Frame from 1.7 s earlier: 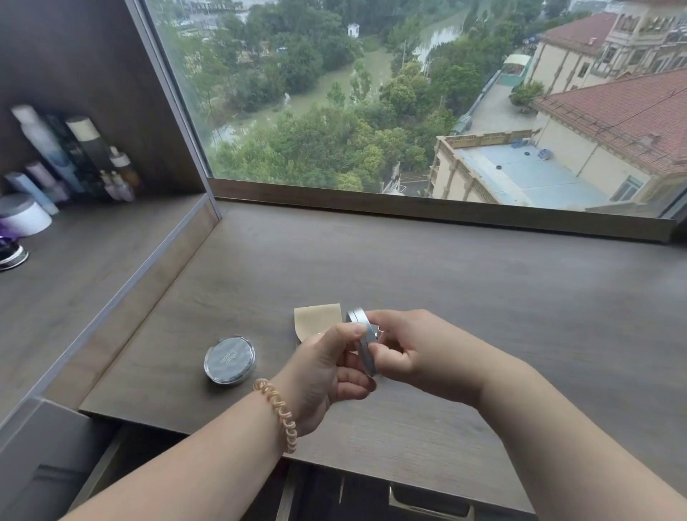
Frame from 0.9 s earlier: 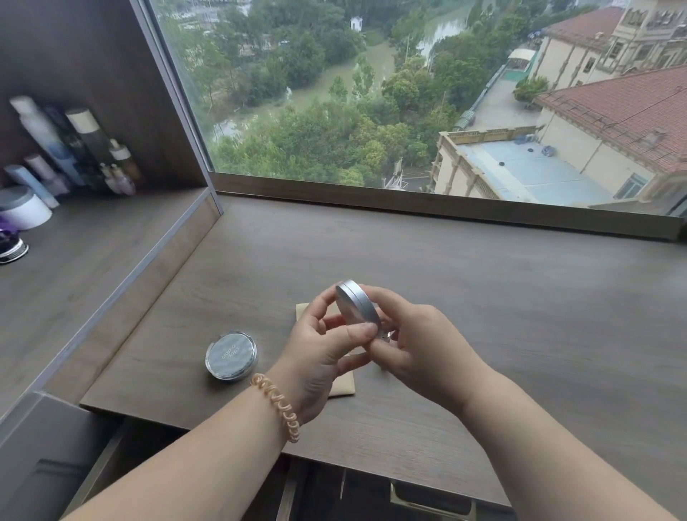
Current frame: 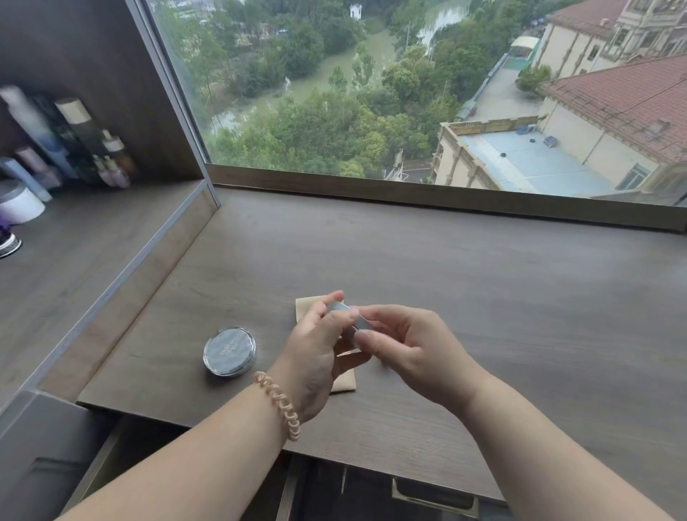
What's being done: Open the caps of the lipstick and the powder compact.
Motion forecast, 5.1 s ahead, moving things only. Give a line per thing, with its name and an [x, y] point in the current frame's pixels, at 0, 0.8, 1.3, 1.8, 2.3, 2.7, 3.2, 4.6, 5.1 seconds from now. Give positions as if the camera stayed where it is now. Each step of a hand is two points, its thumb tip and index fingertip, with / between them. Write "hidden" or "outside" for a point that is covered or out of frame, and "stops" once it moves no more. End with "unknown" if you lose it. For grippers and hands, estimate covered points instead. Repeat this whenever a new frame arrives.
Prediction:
silver cushion compact with white puff: [350, 320] [371, 340] [413, 359] [442, 371] [442, 360] [445, 360] [444, 349] stops
clear-lidded powder compact with black puff: [229, 351] [229, 351] [229, 351] [229, 351] [229, 351] [229, 351] [229, 351] [285, 313] [368, 317]
left hand: [354, 317]/[353, 293] [384, 345]/[389, 322] [398, 396]/[409, 335] [429, 404]/[430, 361] [436, 391]/[431, 363] [436, 386]/[442, 379] [274, 337]/[278, 335] [295, 323]/[300, 305] [363, 335]/[388, 316]
right hand: [359, 333]/[344, 315] [376, 332]/[363, 303] [431, 294]/[425, 313] [459, 340]/[453, 345] [453, 328]/[452, 338] [456, 330]/[459, 317] [335, 311]/[329, 297] [287, 304]/[285, 309] [394, 290]/[365, 301]

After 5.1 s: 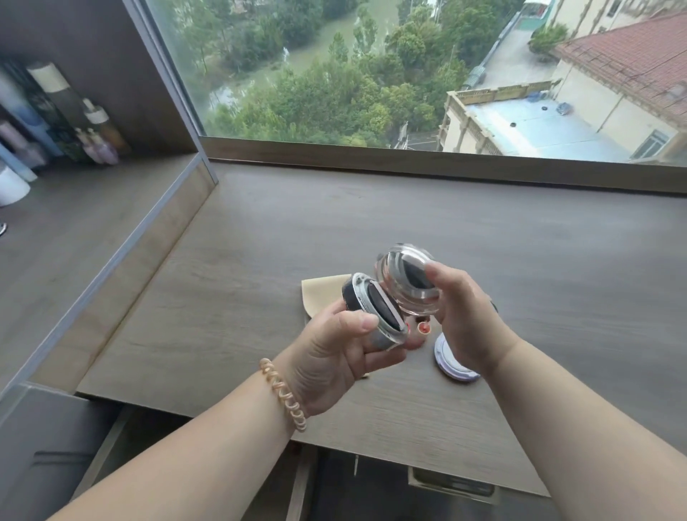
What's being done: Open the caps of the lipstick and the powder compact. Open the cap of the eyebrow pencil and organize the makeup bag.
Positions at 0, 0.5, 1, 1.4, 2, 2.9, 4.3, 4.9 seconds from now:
clear-lidded powder compact with black puff: [386, 301] [469, 340] [512, 345] [531, 356] [468, 382] [408, 404] [414, 420] [414, 420]
dark brown eyebrow pencil: [312, 357] [312, 357] [312, 357] [312, 357] [312, 357] [318, 348] [317, 360] [439, 349]
dark brown eyebrow pencil: [316, 362] [316, 362] [316, 362] [316, 362] [316, 362] [323, 350] [337, 354] [422, 318]
left hand: [383, 323]/[410, 299] [476, 371]/[469, 325] [520, 373]/[506, 333] [519, 371]/[493, 349] [391, 343]/[401, 339] [316, 366]/[300, 351] [312, 387]/[301, 384] [396, 341]/[391, 382]
right hand: [416, 270]/[382, 282] [507, 244]/[474, 288] [533, 305]/[533, 312] [551, 322]/[555, 332] [494, 349]/[496, 356] [435, 380]/[450, 379] [330, 328]/[336, 337] [410, 275]/[395, 309]

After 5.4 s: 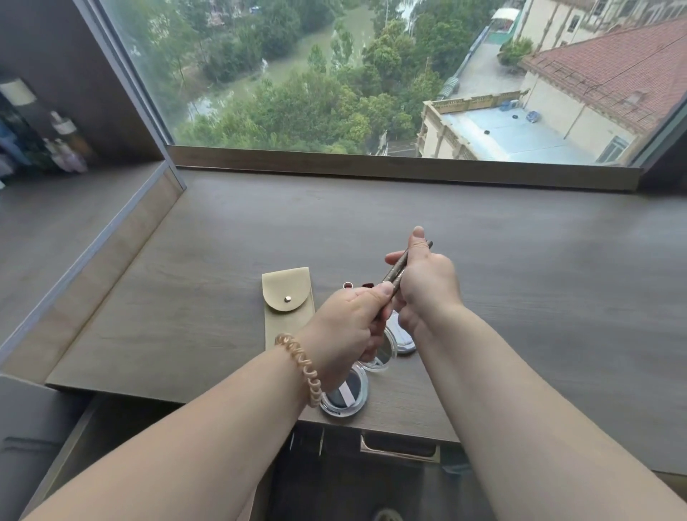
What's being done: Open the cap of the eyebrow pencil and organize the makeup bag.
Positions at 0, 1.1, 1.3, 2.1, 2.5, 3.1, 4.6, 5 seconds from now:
beige makeup brush pouch: [289, 309] [289, 309] [289, 309] [289, 309] [289, 309] [289, 309] [293, 312] [290, 292]
dark brown eyebrow pencil: [399, 269] [447, 323] stops
dark brown eyebrow pencil: [395, 281] [407, 291] [411, 292] [534, 269] [462, 337] hidden hidden [448, 313]
pair of dark eyebrow pencil caps: hidden hidden hidden hidden [393, 329] hidden [433, 369] [433, 369]
left hand: [388, 281]/[384, 317] [398, 315]/[407, 339] [400, 318]/[410, 340] [381, 332]/[388, 362] [392, 323]/[406, 338] [432, 332]/[443, 343] [312, 322]/[262, 317] [295, 303]/[287, 289]
right hand: [418, 228]/[390, 262] [421, 362]/[431, 320] [424, 347]/[438, 314] [517, 245]/[514, 272] [476, 341]/[450, 309] [399, 310]/[420, 330] [423, 288]/[428, 306] [327, 298]/[328, 296]

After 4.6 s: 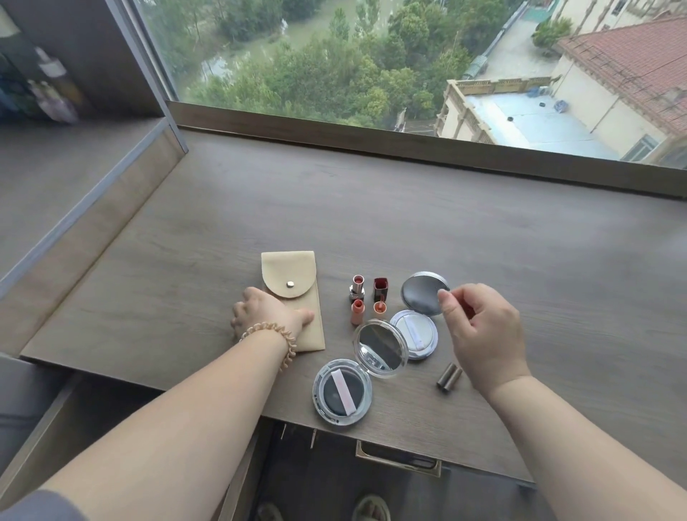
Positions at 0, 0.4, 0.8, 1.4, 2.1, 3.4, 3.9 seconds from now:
beige makeup brush pouch: [293, 301] [291, 281] [277, 291] [300, 326] [284, 374] [315, 344] [344, 320]
left hand: [313, 314]/[259, 303] [296, 294]/[289, 278] [293, 309]/[304, 263] [288, 357]/[311, 307] [280, 391]/[308, 340] [327, 346]/[335, 307] [350, 315]/[349, 307]
right hand: [444, 292]/[448, 314] [334, 297]/[334, 293] [269, 299]/[283, 233] [424, 150]/[418, 205] [310, 279]/[354, 297] [335, 297]/[327, 289] [360, 329]/[356, 302]

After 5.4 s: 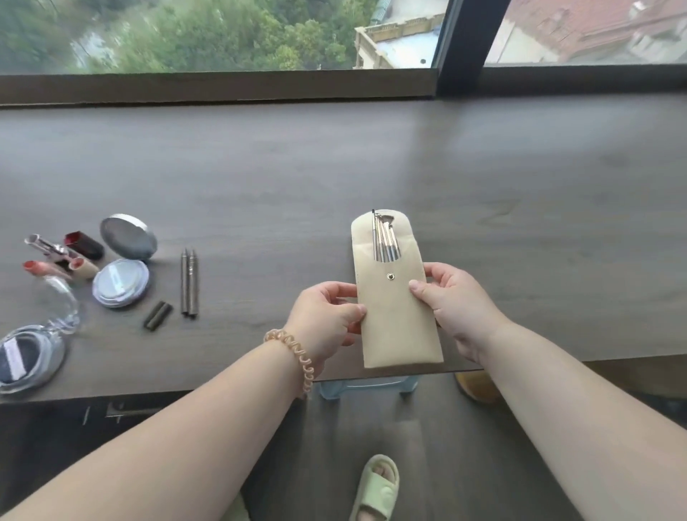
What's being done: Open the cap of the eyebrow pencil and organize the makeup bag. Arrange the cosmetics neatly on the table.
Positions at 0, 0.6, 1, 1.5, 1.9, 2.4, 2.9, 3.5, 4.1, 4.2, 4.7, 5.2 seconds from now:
clear-lidded powder compact with black puff: [32, 349] [32, 349] [32, 349] [32, 349] [32, 349] [32, 349] [32, 349] [32, 349] [32, 349] [32, 349] [32, 349] [40, 335]
beige makeup brush pouch: [393, 293] [446, 274] [461, 269] [473, 258] stops
dark brown eyebrow pencil: [185, 283] [185, 283] [185, 283] [185, 283] [186, 271] [281, 257] [425, 267] [397, 267] [395, 260] stops
dark brown eyebrow pencil: [193, 284] [193, 284] [193, 284] [193, 284] [194, 269] [286, 257] [431, 267] [406, 269] [399, 269] stops
pair of dark eyebrow pencil caps: [158, 315] [158, 315] [158, 315] [166, 311] [172, 308] [229, 273] [376, 265] [378, 254] [387, 263] stops
left hand: [363, 308]/[366, 296] [417, 291]/[419, 277] [364, 294]/[362, 285] [177, 291]/[167, 290] [174, 308]/[160, 309] [232, 276]/[228, 289] [380, 268]/[379, 275] [389, 257]/[377, 258] [382, 260]/[367, 261] [361, 259]/[347, 260] [116, 284]/[99, 291] [42, 365]/outside
right hand: [410, 282]/[400, 272] [468, 265]/[467, 250] [477, 264]/[481, 245] [220, 269]/[235, 280] [181, 283]/[203, 278] [274, 260]/[285, 270] [417, 264]/[424, 267] [394, 262]/[413, 265] [401, 254]/[412, 253] [393, 248]/[398, 251] [184, 287]/[194, 276] [97, 299]/[131, 272]

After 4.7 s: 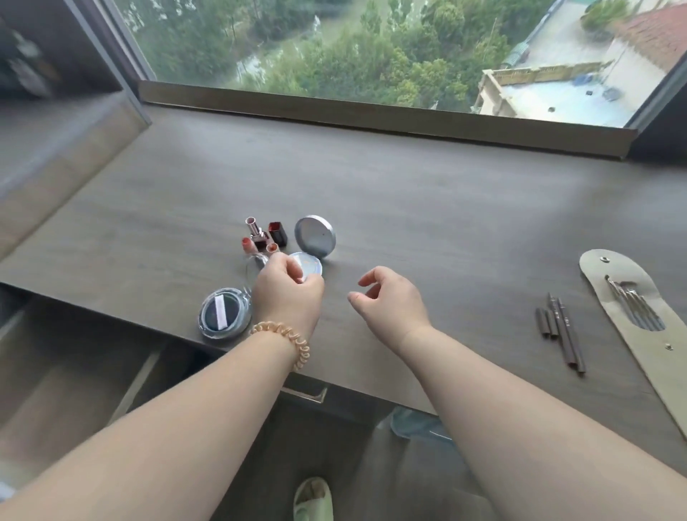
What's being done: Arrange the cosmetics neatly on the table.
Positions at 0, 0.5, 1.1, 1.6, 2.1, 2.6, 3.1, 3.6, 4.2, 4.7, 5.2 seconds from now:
silver cushion compact with white puff: [309, 252] [299, 258] [368, 261] [490, 285] [504, 289] [514, 295] stops
clear-lidded powder compact with black puff: [229, 307] [232, 297] [291, 286] [429, 274] [449, 277] [457, 283] stops
coral lip gloss tube: [249, 246] [249, 246] [249, 246] [249, 246] [249, 246] [249, 246] [245, 249] [245, 248] [344, 248] [370, 258] [369, 259]
lip gloss applicator cap: [273, 248] [273, 248] [273, 248] [273, 248] [273, 248] [273, 248] [268, 251] [277, 251] [372, 256] [391, 267] [383, 263]
left hand: [308, 274]/[299, 277] [232, 321]/[213, 260] [289, 313]/[276, 261] [447, 294]/[419, 255] [473, 297]/[428, 251] [266, 272]/[234, 264] [254, 253]/[241, 244] [259, 254]/[248, 255] [350, 247]/[349, 253] [379, 251]/[370, 263] [247, 246]/[224, 232]
right hand: [351, 291]/[359, 283] [272, 279]/[302, 264] [344, 280]/[368, 270] [473, 306]/[498, 295] [486, 299]/[514, 288] [323, 273]/[326, 274] [262, 251]/[272, 242] [272, 245]/[280, 246] [366, 256]/[370, 256] [385, 266]/[396, 260] [280, 259]/[294, 233]

